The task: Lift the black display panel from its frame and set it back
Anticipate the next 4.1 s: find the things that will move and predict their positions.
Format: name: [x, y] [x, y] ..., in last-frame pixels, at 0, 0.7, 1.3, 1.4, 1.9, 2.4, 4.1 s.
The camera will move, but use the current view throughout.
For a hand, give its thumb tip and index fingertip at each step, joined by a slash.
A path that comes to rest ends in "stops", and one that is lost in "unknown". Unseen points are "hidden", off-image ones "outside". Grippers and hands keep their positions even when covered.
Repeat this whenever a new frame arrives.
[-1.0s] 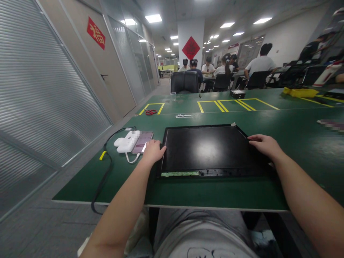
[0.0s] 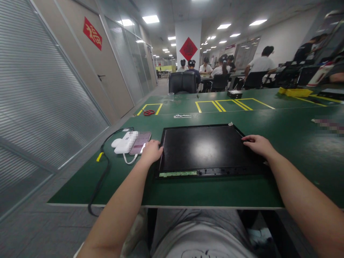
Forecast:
black display panel: [205, 147] [205, 147] [206, 147] [206, 146] [206, 145] [205, 144] [207, 134]
left hand: [161, 147]/[160, 145] [161, 146]/[158, 150] [159, 145]/[159, 150] [161, 145]/[158, 149] [165, 140]/[160, 141] [169, 138]/[163, 134] [164, 133]/[161, 129]
right hand: [243, 143]/[241, 141] [243, 142]/[241, 141] [243, 142]/[241, 141] [244, 142]/[242, 141] [245, 141]/[243, 140] [244, 142]/[243, 141] [257, 128]/[250, 124]

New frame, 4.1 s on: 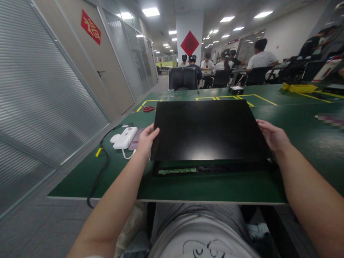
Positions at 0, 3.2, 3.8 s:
black display panel: [206, 130] [266, 118] [227, 122]
left hand: [162, 128]/[160, 124] [168, 144]/[169, 140] [155, 129]/[156, 130]
right hand: [258, 123]/[251, 119] [278, 126]/[287, 124] [279, 125]/[277, 119]

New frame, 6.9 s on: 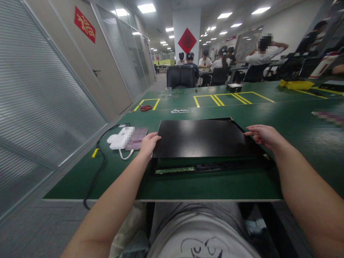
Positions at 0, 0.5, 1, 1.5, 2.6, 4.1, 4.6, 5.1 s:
left hand: [162, 137]/[160, 134] [162, 138]/[160, 135] [162, 139]/[161, 135] [163, 139]/[160, 135] [161, 139]/[160, 135] [164, 139]/[159, 140] [163, 141]/[160, 141] [164, 142]/[160, 143]
right hand: [247, 130]/[247, 129] [244, 134]/[243, 132] [243, 135]/[243, 134] stops

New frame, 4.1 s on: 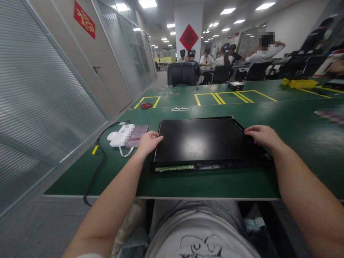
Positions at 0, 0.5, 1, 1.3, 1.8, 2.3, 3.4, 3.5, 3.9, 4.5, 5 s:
left hand: [164, 137]/[159, 138] [163, 138]/[160, 139] [164, 140]/[160, 141] [163, 140]/[161, 142] [161, 140]/[161, 141] [171, 144]/[170, 139] [181, 164]/[181, 155] stops

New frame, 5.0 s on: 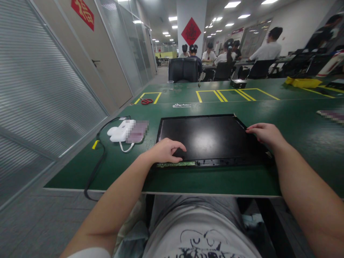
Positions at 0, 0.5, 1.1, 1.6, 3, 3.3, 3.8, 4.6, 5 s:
black display panel: [204, 138] [204, 138] [204, 138] [204, 138] [203, 133] [204, 132] [204, 133] [204, 133] [205, 130]
left hand: [180, 160]/[184, 153] [182, 156]/[183, 151] [160, 136]/[157, 136] [157, 137]/[159, 140] unknown

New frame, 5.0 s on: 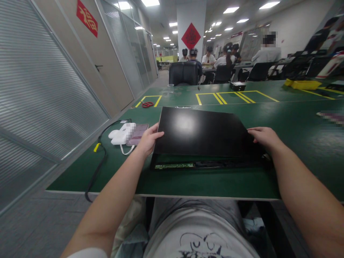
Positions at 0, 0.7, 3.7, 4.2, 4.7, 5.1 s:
black display panel: [204, 133] [204, 125] [269, 119] [268, 118] [275, 113] [238, 116]
left hand: [166, 135]/[167, 123] [156, 128]/[157, 119] [168, 136]/[167, 133] [167, 136]/[167, 133] [167, 135]/[166, 132] [164, 130]/[162, 128]
right hand: [248, 132]/[246, 132] [253, 122]/[252, 123] [271, 129]/[278, 125] [273, 127]/[280, 125] [290, 122]/[297, 124] [286, 122]/[286, 113]

